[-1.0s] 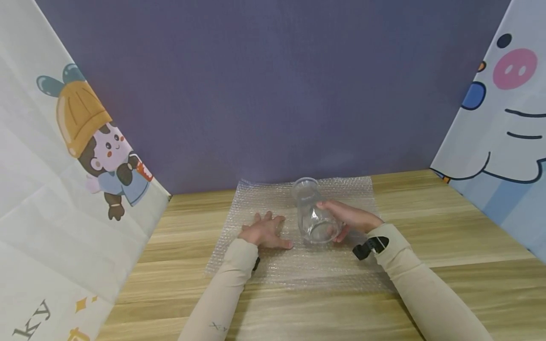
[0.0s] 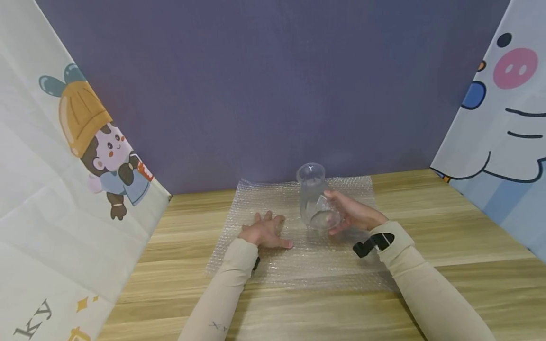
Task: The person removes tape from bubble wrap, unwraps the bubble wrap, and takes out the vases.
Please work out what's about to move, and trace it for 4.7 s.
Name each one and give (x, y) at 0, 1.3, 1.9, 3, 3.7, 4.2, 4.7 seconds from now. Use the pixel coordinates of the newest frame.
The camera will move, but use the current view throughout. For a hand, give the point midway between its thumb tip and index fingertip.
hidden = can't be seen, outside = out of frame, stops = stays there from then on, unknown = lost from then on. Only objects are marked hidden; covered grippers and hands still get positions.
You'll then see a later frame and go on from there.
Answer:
clear glass vase: (317, 199) (323, 188) (326, 186) (335, 183) (342, 179) (345, 177) (349, 175)
right hand: (326, 197) (328, 193) (329, 194) (337, 189) (344, 184) (345, 184) (349, 183)

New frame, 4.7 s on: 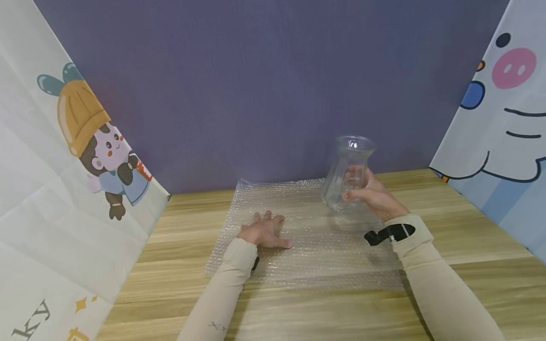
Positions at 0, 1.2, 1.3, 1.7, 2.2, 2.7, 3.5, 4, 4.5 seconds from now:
clear glass vase: (349, 174) (356, 170) (357, 169) (361, 168) (365, 167) (368, 166) (370, 165) (372, 165) (375, 165)
right hand: (349, 182) (357, 177) (358, 177) (361, 175) (365, 174) (368, 173) (371, 172) (373, 172) (375, 171)

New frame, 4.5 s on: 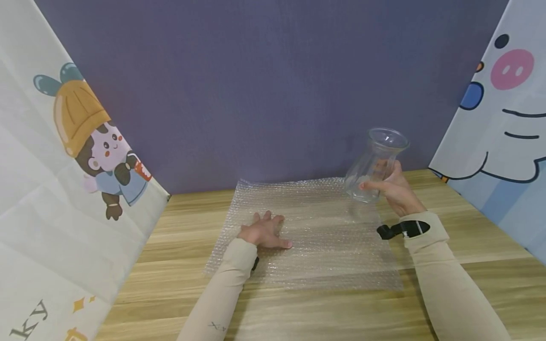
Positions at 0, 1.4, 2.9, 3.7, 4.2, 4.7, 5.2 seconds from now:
clear glass vase: (375, 166) (383, 169) (394, 174) (400, 179) stops
right hand: (375, 172) (383, 174) (396, 178) (402, 183) (404, 186) stops

